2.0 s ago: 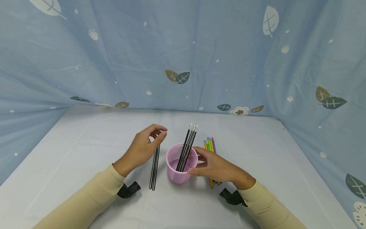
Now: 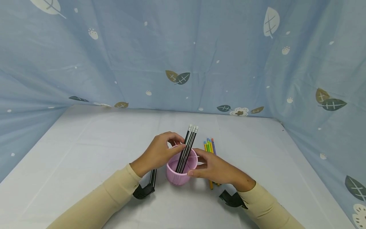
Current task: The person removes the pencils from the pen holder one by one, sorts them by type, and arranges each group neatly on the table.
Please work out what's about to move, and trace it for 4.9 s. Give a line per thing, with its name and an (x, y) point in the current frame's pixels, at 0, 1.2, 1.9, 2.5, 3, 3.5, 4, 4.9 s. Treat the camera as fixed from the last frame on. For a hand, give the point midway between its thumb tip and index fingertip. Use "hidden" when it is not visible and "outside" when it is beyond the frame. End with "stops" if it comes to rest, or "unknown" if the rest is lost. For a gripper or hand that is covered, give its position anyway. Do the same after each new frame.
black striped pencil with eraser: (183, 149) (180, 142) (172, 132) (160, 123) (155, 128) (156, 141) (154, 149) (152, 156)
left hand: (184, 146) (181, 139) (172, 126) (158, 113) (153, 113) (155, 126) (153, 134) (153, 140)

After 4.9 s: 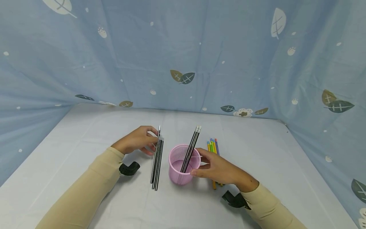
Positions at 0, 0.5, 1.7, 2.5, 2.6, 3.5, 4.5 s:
black striped pencil with eraser: (156, 155) (155, 158) (154, 161) (153, 165) stops
left hand: (157, 139) (156, 143) (156, 140) (171, 133) (172, 134) (186, 142) (189, 147)

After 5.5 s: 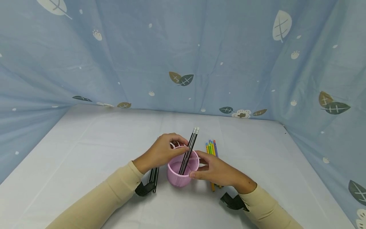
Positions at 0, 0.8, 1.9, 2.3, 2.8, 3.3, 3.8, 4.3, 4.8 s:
black striped pencil with eraser: (187, 151) (187, 151) (186, 148) (186, 144) (181, 136) (177, 132) (170, 127) (164, 127) (161, 133)
left hand: (188, 149) (187, 149) (187, 145) (186, 142) (181, 135) (176, 130) (168, 122) (162, 114) (160, 118)

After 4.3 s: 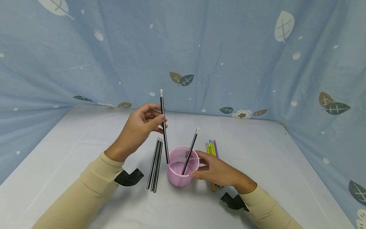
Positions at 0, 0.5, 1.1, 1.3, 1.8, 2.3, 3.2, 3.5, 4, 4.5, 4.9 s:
black striped pencil with eraser: (165, 127) (162, 133) (158, 142) (158, 145) (157, 149) (155, 153) (151, 159) (150, 161) (150, 163) stops
left hand: (163, 113) (161, 118) (158, 125) (158, 127) (157, 131) (155, 135) (152, 143) (152, 144) stops

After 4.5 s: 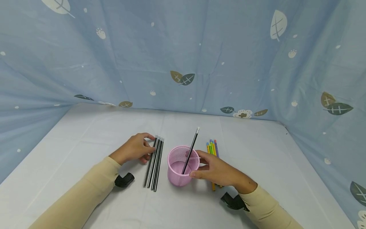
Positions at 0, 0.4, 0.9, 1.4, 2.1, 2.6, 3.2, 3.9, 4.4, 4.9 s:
black striped pencil with eraser: (190, 151) (190, 151) (190, 151) (190, 151) (190, 151) (190, 151) (189, 149) (184, 141) (180, 138) (172, 134)
left hand: (153, 146) (154, 145) (163, 133) (183, 134) (192, 142) (193, 145) (191, 144) (185, 133) (180, 130) (169, 123)

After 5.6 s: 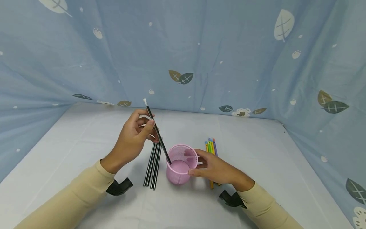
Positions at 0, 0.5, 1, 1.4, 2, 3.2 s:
black striped pencil with eraser: (157, 131) (152, 126) (146, 129) (147, 137) (146, 146) (146, 158)
left hand: (152, 119) (145, 114) (143, 113) (146, 122) (147, 132) (148, 145)

